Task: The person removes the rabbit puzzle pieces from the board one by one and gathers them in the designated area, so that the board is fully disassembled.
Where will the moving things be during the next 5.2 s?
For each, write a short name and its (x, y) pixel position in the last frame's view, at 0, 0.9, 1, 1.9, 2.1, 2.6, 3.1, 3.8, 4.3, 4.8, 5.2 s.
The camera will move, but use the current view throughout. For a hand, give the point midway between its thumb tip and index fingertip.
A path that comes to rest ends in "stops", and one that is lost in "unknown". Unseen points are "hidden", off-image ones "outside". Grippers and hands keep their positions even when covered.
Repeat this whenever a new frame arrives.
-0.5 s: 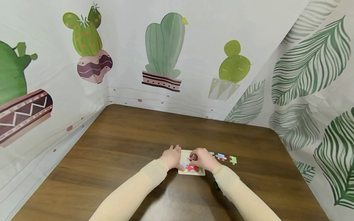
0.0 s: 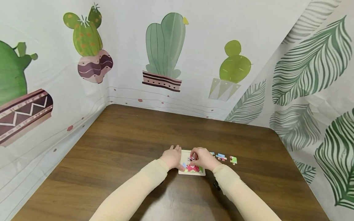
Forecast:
joined puzzle pieces with white rabbit in red dress: (192, 165) (193, 164) (193, 164) (195, 164) (199, 164) (212, 166) (224, 173) stops
right hand: (191, 161) (193, 157) (193, 157) (198, 156) (202, 157) (215, 159) (225, 166) (225, 167) (222, 163) (213, 159) (204, 160)

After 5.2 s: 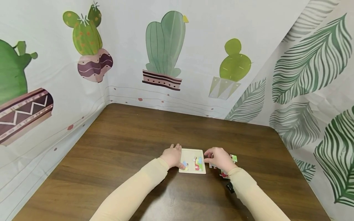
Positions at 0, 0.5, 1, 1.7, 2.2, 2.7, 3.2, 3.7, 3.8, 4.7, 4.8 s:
joined green and blue puzzle edge pieces: (199, 164) (199, 164) (199, 165) (200, 164) (199, 164) (197, 164) (202, 163) (214, 164) (217, 165) (237, 170) (238, 171)
right hand: (205, 159) (199, 160) (197, 163) (197, 162) (198, 160) (199, 156) (204, 156) (216, 157) (219, 158) (239, 164) (240, 164)

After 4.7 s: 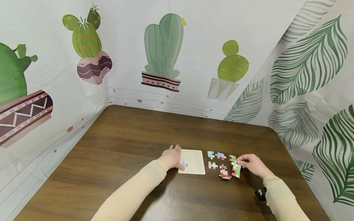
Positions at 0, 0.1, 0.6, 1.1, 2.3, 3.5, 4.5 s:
right hand: (238, 164) (239, 164) (236, 166) (236, 167) (216, 157) (187, 168) (188, 165)

